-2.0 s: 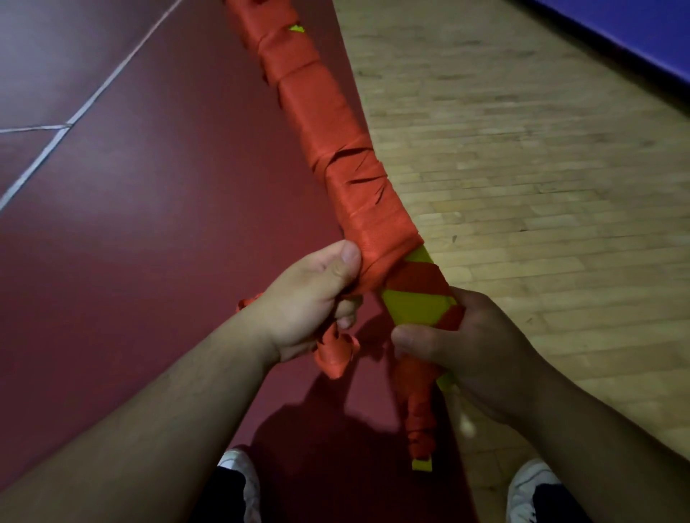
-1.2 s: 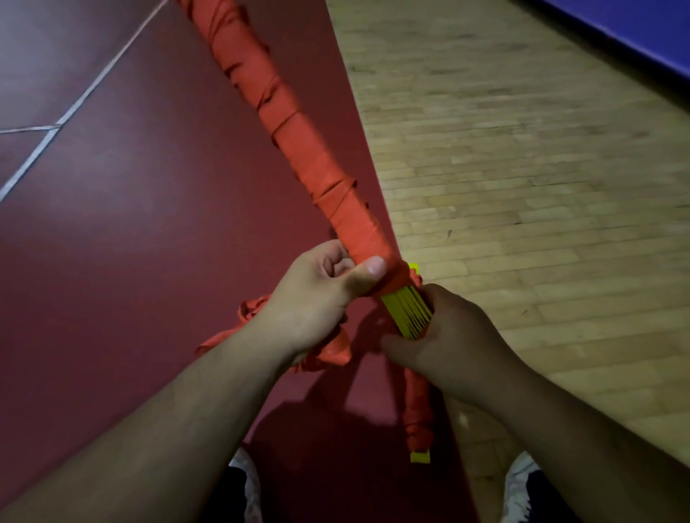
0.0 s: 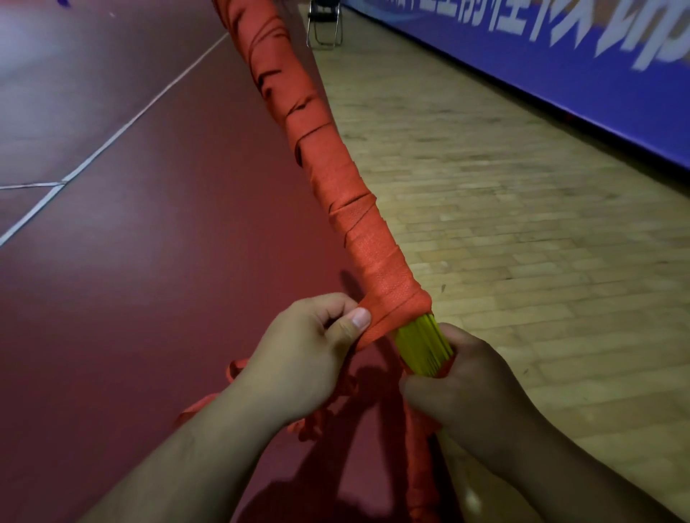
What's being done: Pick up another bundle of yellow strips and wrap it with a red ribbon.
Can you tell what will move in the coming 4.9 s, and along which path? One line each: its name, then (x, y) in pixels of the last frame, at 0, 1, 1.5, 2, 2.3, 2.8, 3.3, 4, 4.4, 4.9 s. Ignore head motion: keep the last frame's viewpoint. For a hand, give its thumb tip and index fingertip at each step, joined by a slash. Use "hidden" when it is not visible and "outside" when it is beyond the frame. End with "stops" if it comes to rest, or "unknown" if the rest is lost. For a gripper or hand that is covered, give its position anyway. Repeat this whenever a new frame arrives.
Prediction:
bundle of yellow strips wrapped in red: (340, 194) (374, 175) (367, 219) (317, 235) (290, 218) (339, 202) (277, 218) (224, 228) (242, 236) (216, 223)
red ribbon: (383, 307) (396, 302) (387, 307) (358, 326) (369, 318) (379, 290) (359, 319) (352, 359) (360, 369) (381, 366)
left hand: (362, 304)/(351, 336) (379, 286)/(381, 323) (365, 296)/(404, 305) (375, 318)/(384, 298) (365, 318)/(377, 313) (380, 296)/(392, 276) (359, 288)/(350, 334) (351, 270)/(357, 298) (371, 270)/(381, 291) (334, 252)/(337, 261)
right hand: (399, 381)/(416, 372) (401, 403)/(392, 389) unknown

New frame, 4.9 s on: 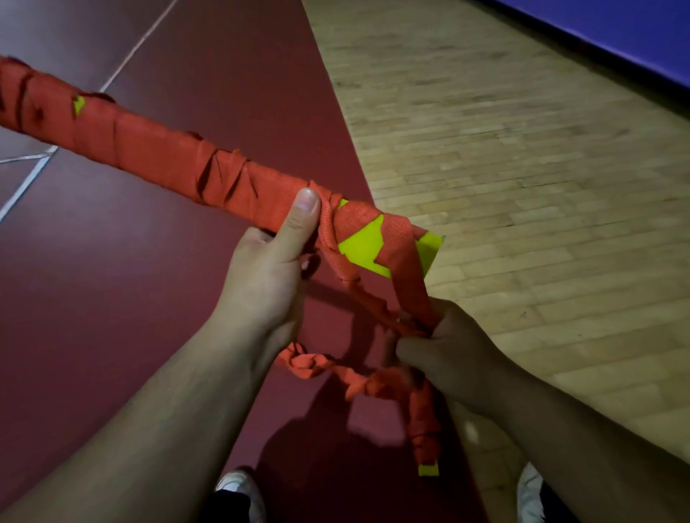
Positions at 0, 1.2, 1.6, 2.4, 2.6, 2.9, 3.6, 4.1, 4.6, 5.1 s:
bundle of yellow strips wrapped in red: (194, 169) (152, 169) (156, 168) (151, 168) (157, 171) (159, 170) (158, 175) (163, 172) (160, 180) (228, 206)
red ribbon: (372, 304) (374, 295) (369, 308) (371, 298) (377, 295) (395, 304) (374, 315) (375, 291) (369, 289) (375, 292)
left hand: (318, 193)/(325, 205) (312, 208)/(318, 211) (319, 209)/(324, 218) (322, 210)/(323, 225) (326, 215)/(326, 234) (327, 213)/(328, 232) (317, 206)/(321, 227) (323, 205)/(331, 216) (316, 198)/(324, 208) (307, 205)/(316, 213)
right hand: (399, 352)/(382, 343) (359, 329)/(364, 318) (355, 354)/(375, 319) (366, 300)/(390, 328) (354, 310)/(358, 325) (382, 321)/(405, 328) (407, 263)/(356, 308) (373, 324)/(377, 311) (378, 289)/(378, 348) (387, 313)/(385, 319)

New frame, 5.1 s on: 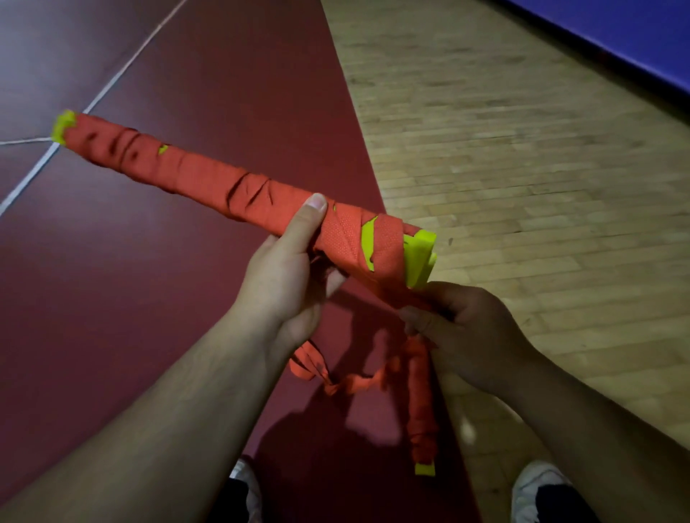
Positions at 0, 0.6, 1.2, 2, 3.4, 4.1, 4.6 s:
bundle of yellow strips wrapped in red: (248, 196) (336, 245) (341, 230) (330, 286) (358, 319) (384, 311) (379, 298)
red ribbon: (388, 289) (408, 338) (390, 344) (347, 368) (446, 361) (472, 271) (446, 299)
left hand: (326, 199)/(332, 209) (367, 283)/(360, 278) (368, 275)/(359, 273) (339, 273)/(343, 301) (333, 301)/(350, 280) (387, 304)/(389, 310) (386, 293)/(381, 303)
right hand: (399, 311)/(398, 317) (415, 339)/(405, 338) (388, 319)/(381, 314) (362, 402)/(373, 345) (381, 364)/(376, 322) (461, 271)/(442, 234) (431, 295)/(432, 310)

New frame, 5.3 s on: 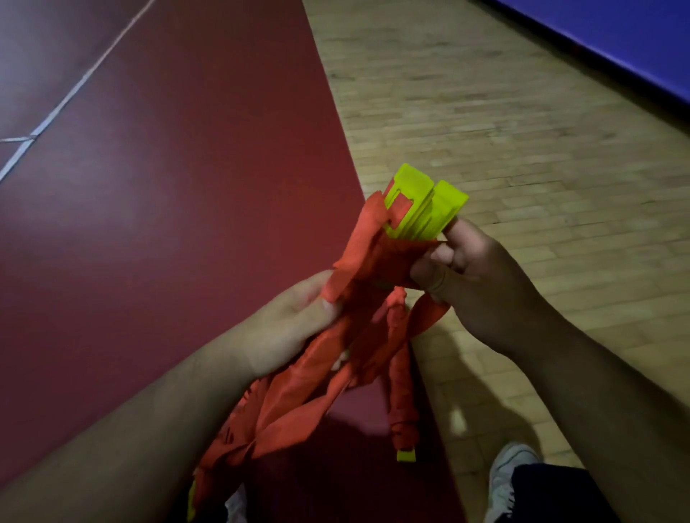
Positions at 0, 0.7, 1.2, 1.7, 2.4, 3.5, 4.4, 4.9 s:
bundle of yellow strips wrapped in red: (334, 334) (350, 328) (358, 321) (334, 294) (288, 276) (321, 307) (317, 312) (313, 328)
red ribbon: (404, 270) (395, 265) (394, 263) (388, 270) (338, 265) (387, 259) (372, 266) (374, 265)
left hand: (356, 299)/(356, 312) (350, 275)/(358, 297) (358, 285)/(363, 299) (334, 270)/(333, 288) (268, 221)/(283, 220) (324, 253)/(340, 286) (312, 237)/(351, 274) (353, 285)/(348, 264)
right hand: (406, 261)/(401, 224) (389, 279)/(406, 222) (383, 282)/(396, 246) (400, 282)/(417, 298) (379, 296)/(369, 298) (409, 244)/(400, 264) (391, 262)/(392, 273) (388, 257)/(401, 277)

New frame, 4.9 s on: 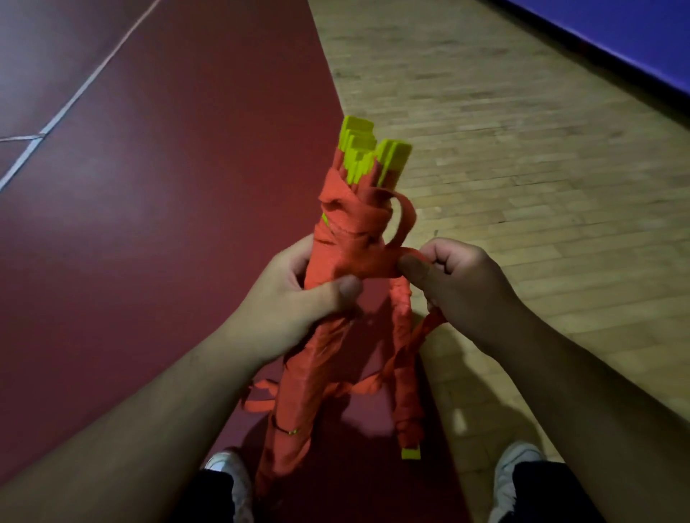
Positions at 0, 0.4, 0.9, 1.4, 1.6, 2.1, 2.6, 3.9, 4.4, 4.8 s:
bundle of yellow strips wrapped in red: (323, 324) (325, 299) (330, 309) (327, 299) (331, 302) (319, 278) (316, 292) (297, 297) (302, 305) (306, 312)
red ribbon: (383, 262) (370, 261) (374, 282) (369, 274) (370, 270) (360, 276) (359, 296) (350, 297) (336, 320) (335, 327)
left hand: (364, 281)/(358, 260) (314, 227)/(343, 230) (329, 238)/(345, 224) (300, 220)/(331, 212) (399, 285)/(344, 223) (306, 210)/(327, 214) (322, 230)/(336, 223) (262, 188)/(316, 220) unknown
right hand: (397, 254)/(410, 274) (395, 267)/(397, 281) (382, 268)/(385, 285) (388, 261)/(387, 287) (380, 270)/(378, 288) (386, 269)/(388, 289) (372, 295)/(382, 299) (350, 317)/(357, 316) (349, 326)/(347, 328) (339, 328)/(334, 368)

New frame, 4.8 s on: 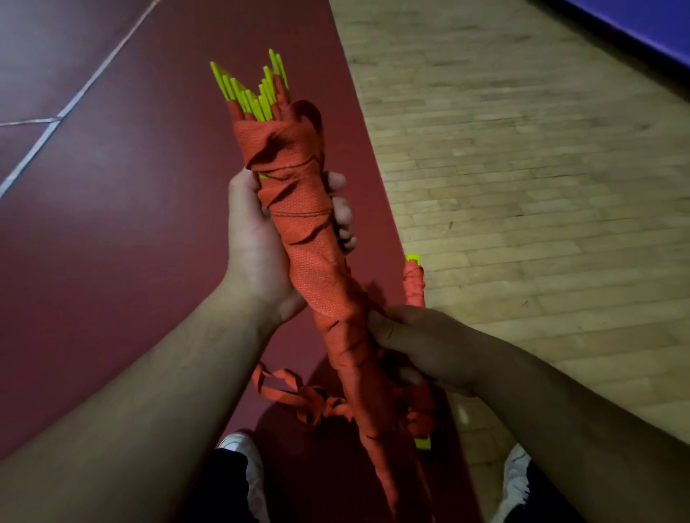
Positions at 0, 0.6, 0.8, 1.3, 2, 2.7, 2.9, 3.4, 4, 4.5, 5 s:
bundle of yellow strips wrapped in red: (332, 297) (349, 301) (352, 296) (323, 307) (334, 315) (334, 297) (329, 286) (330, 306) (322, 304) (316, 291) (323, 300)
red ribbon: (361, 313) (355, 300) (353, 301) (354, 322) (356, 335) (355, 323) (353, 318) (354, 332) (364, 338) (351, 346) (370, 340)
right hand: (365, 314)/(359, 354) (340, 311)/(355, 325) (348, 302)/(371, 326) (365, 324)/(352, 374) (339, 360)/(343, 353) (351, 320)/(355, 342) (358, 305)/(351, 336) (329, 345)/(347, 355) (373, 367)/(352, 367) (362, 351)/(393, 380) (368, 341)/(347, 370)

